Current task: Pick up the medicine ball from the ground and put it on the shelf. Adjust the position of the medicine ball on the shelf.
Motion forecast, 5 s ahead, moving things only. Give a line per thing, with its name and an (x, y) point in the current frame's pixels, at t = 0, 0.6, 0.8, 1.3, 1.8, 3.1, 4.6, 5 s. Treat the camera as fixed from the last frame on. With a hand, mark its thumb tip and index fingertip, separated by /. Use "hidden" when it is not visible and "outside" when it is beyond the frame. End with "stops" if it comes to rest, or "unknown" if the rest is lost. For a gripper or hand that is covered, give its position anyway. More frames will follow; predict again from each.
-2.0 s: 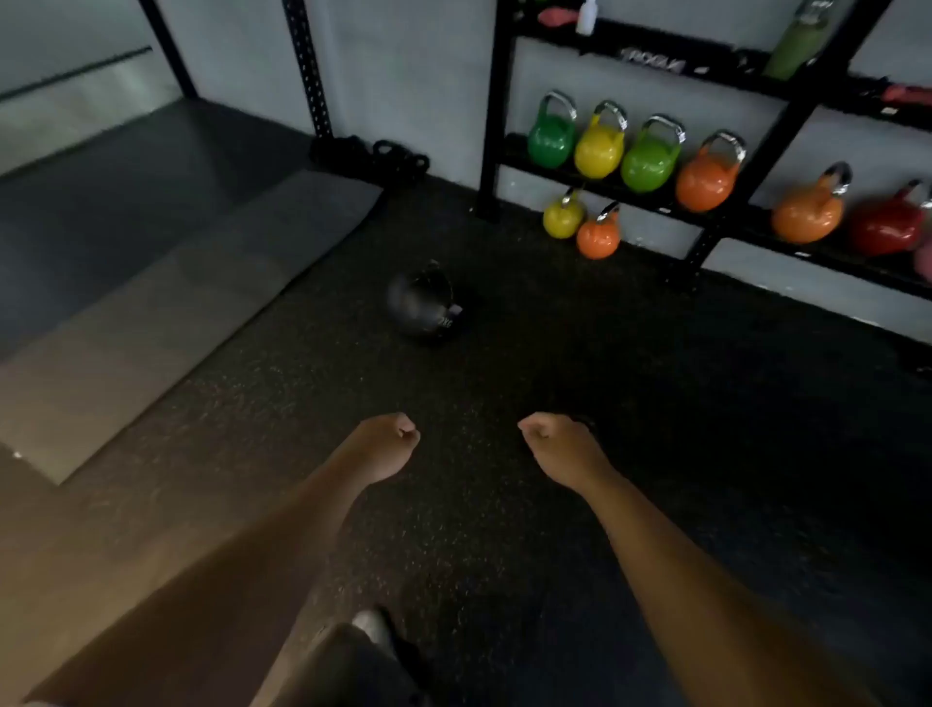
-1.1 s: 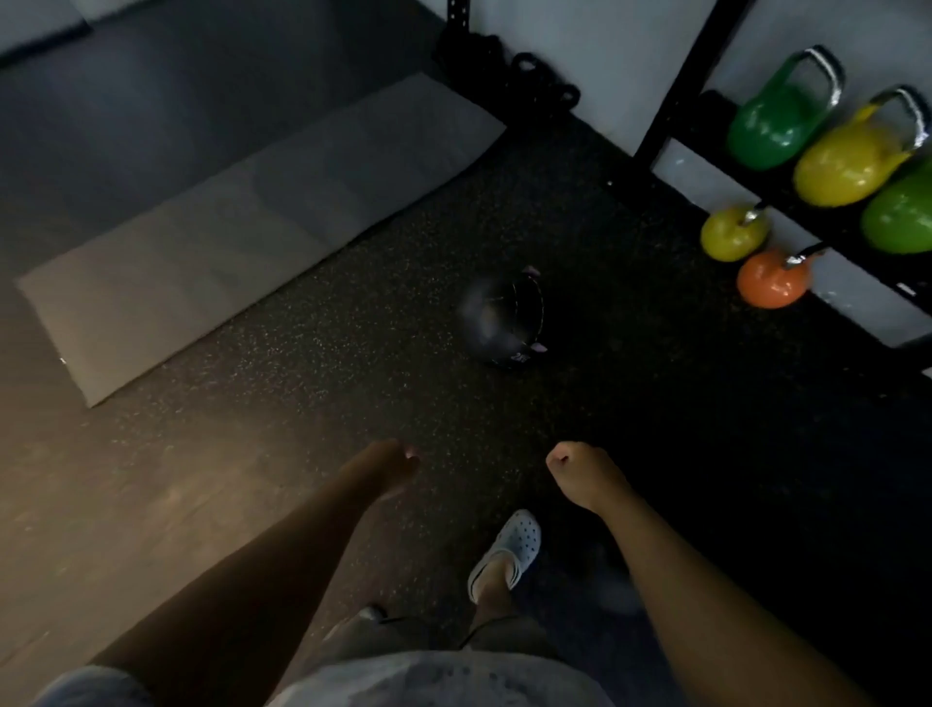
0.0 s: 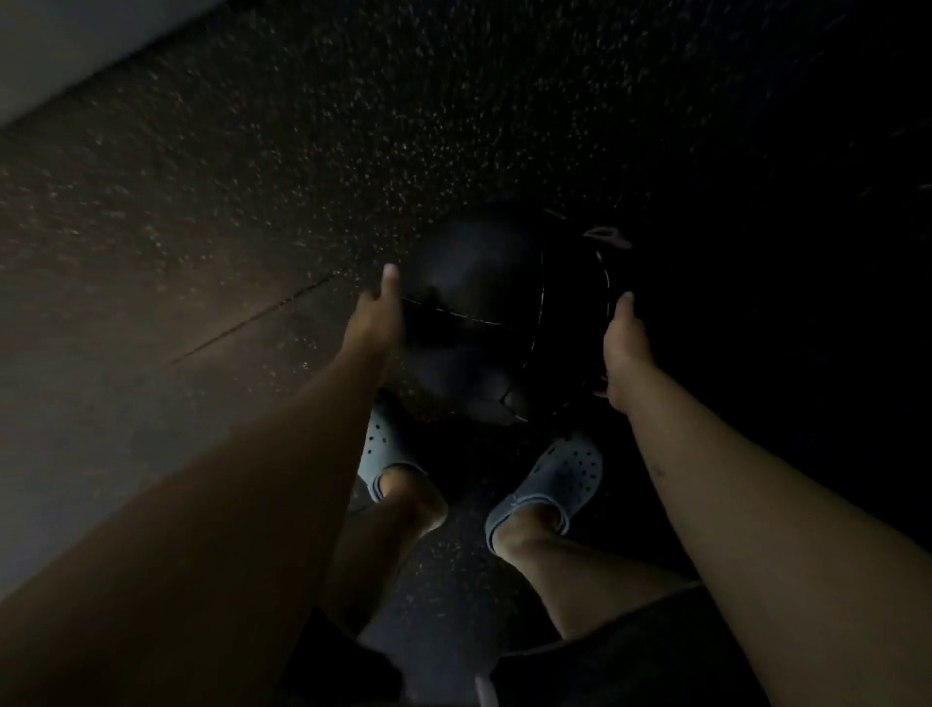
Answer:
black 2KG medicine ball: (502, 313) (902, 113) hidden hidden hidden hidden hidden hidden
left hand: (392, 270)/(385, 298) outside unknown
right hand: (625, 294)/(609, 325) outside unknown

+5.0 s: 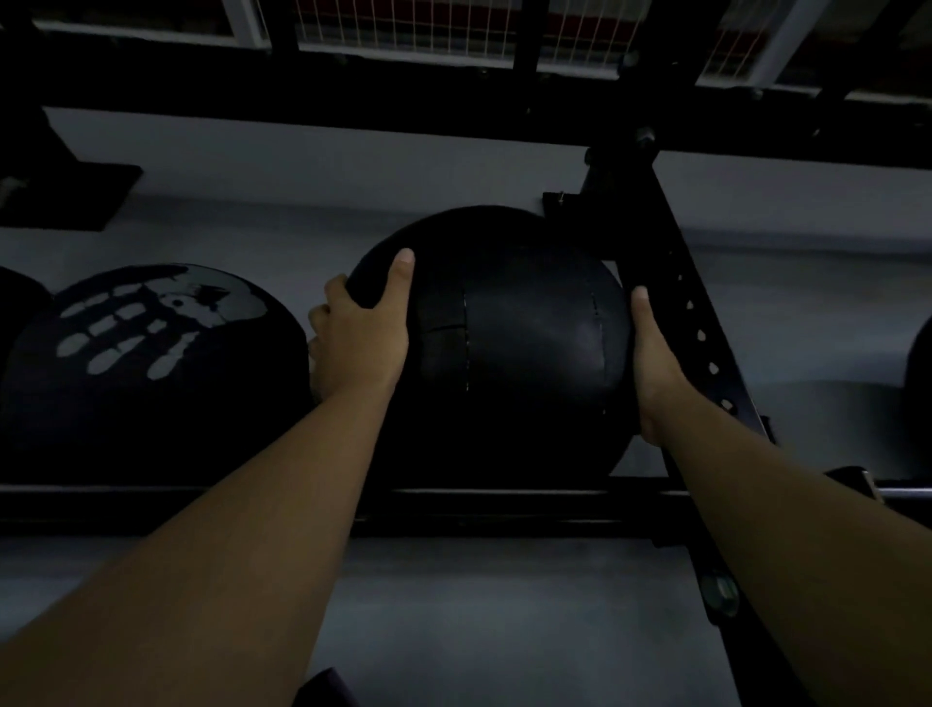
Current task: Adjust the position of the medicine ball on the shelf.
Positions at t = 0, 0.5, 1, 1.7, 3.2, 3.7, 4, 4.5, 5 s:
black 4KG medicine ball: (492, 350) (486, 338) (512, 232) hidden outside outside outside stops
left hand: (402, 249)/(348, 271) (353, 219)/(324, 269) (261, 79)/(276, 170) unknown
right hand: (625, 285)/(590, 320) (641, 264)/(610, 299) (807, 113)/(730, 175) unknown

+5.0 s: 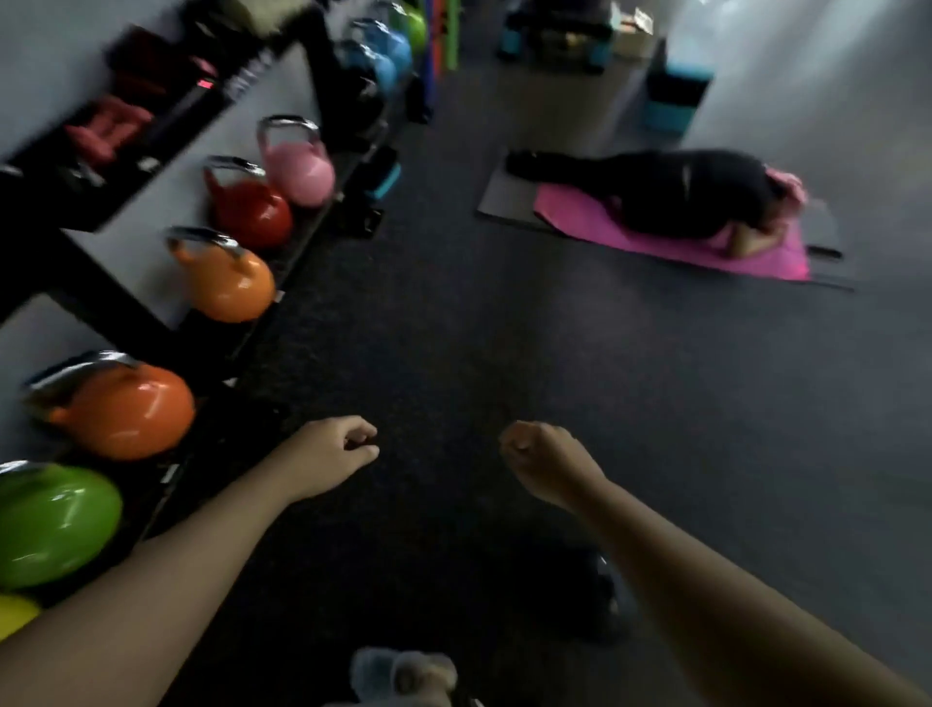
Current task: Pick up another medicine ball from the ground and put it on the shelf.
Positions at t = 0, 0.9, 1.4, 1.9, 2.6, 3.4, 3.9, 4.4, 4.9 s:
small black ribbed medicine ball: (580, 590) (580, 590) (580, 590) (585, 580) (563, 218) hidden hidden hidden hidden
left hand: (377, 451)/(374, 437) (572, 567)/(563, 567) (572, 546)/(559, 553) (568, 527)/(575, 548) (489, 150)/(538, 163) unknown
right hand: (510, 446)/(498, 451) (692, 601)/(682, 608) (631, 573)/(632, 583) (631, 551)/(614, 560) (659, 125)/(620, 159) unknown

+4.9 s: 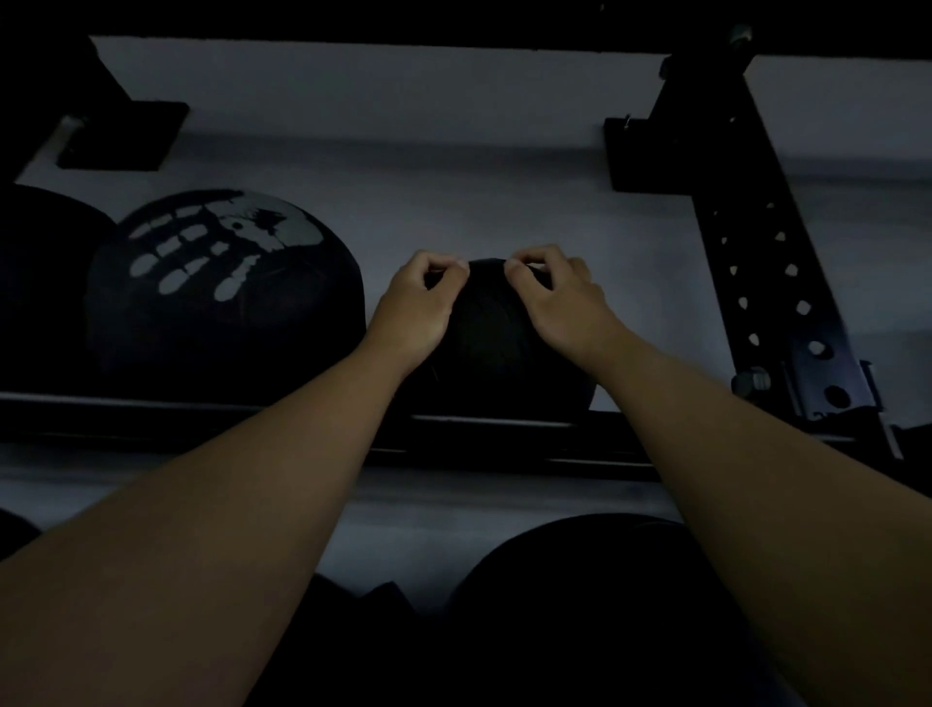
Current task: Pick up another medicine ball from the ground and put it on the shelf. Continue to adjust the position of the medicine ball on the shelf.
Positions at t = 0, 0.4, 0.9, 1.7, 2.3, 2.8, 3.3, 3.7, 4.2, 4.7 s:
black 2KG medicine ball: (342, 656) (342, 656) (342, 656) (342, 656) (342, 656) (342, 656) (236, 697) outside outside outside
black 4KG medicine ball: (604, 627) (604, 627) (604, 627) outside outside outside outside outside stops
left hand: (464, 257)/(465, 264) (469, 276)/(461, 266) (575, 494)/(531, 440) outside/(513, 623) outside/(542, 641) outside/(528, 627) outside/(416, 610) (97, 605)/(120, 561) (66, 646)/(69, 639) (79, 628)/(132, 565)
right hand: (509, 261)/(507, 260) (512, 282)/(529, 259) (681, 493)/(653, 448) (751, 644)/(743, 567) (771, 684)/(757, 571) outside/(822, 668) outside/(611, 629) outside/(252, 647) (189, 626)/(283, 563) outside/(207, 596)

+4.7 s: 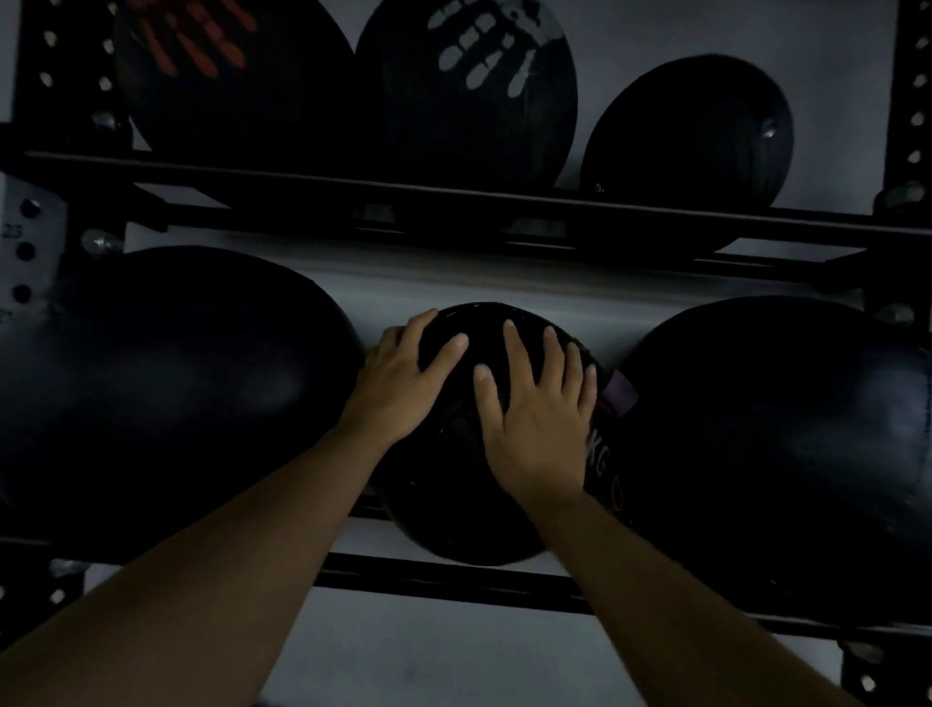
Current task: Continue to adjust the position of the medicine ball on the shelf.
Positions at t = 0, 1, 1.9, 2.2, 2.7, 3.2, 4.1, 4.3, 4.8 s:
black 2KG medicine ball: (488, 433) (489, 434) (485, 440) (493, 405) stops
large plain black medicine ball: (167, 401) (167, 401) (167, 401) (167, 401) (247, 409) (244, 413) hidden hidden hidden
left hand: (464, 333)/(439, 311) (479, 298)/(453, 317) (481, 341)/(462, 315) (331, 313)/(337, 291) (91, 302)/(79, 258) (93, 264)/(128, 242) (701, 70)/(684, 63) (753, 76)/(730, 50) (724, 88)/(701, 53)
right hand: (483, 370)/(509, 328) (538, 316)/(532, 310) (535, 354)/(549, 340) (341, 298)/(368, 288) (193, 295)/(280, 277) (223, 288)/(284, 282) (815, 68)/(804, 86) (809, 71)/(798, 96) (746, 48)/(729, 59)

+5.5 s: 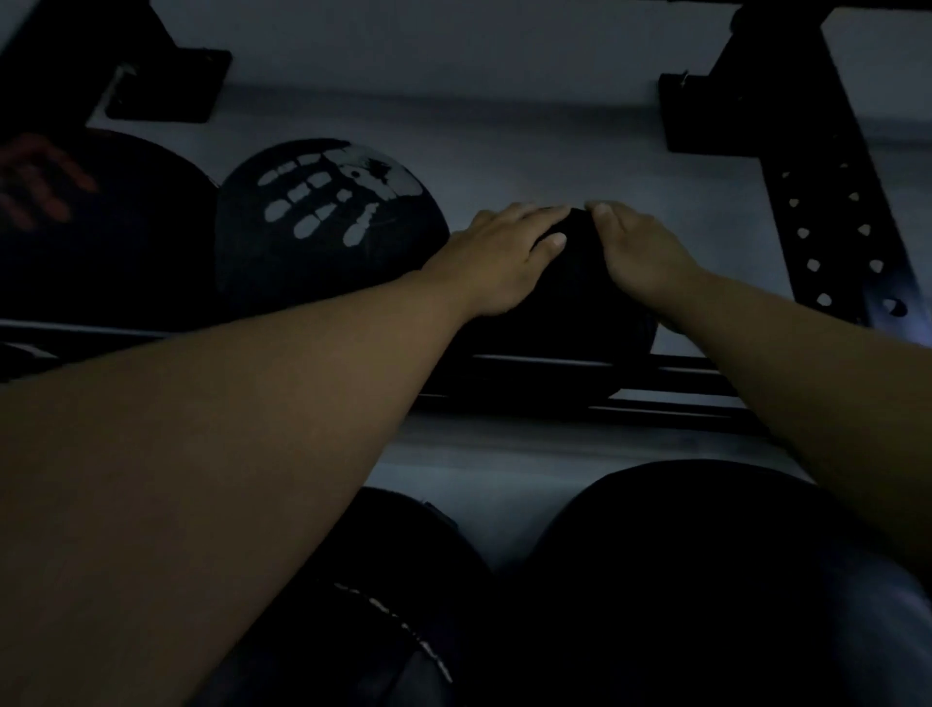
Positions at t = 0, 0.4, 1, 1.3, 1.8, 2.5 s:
small black ribbed medicine ball: (558, 303) (551, 302) (538, 273) stops
medicine ball with white handprint: (332, 236) (332, 236) (309, 246) (288, 238) (259, 224) (259, 224)
medicine ball with red handprint: (99, 226) (99, 226) (99, 226) (99, 226) (115, 233) (119, 234)
left hand: (556, 235)/(559, 207) (386, 183)/(405, 167) (258, 225)/(261, 159) (236, 221)/(248, 158) outside outside/(2, 150)
right hand: (603, 207)/(587, 213) (516, 200)/(511, 209) (273, 174)/(314, 144) (267, 172)/(304, 141) (34, 138)/(101, 126) (22, 190)/(89, 147)

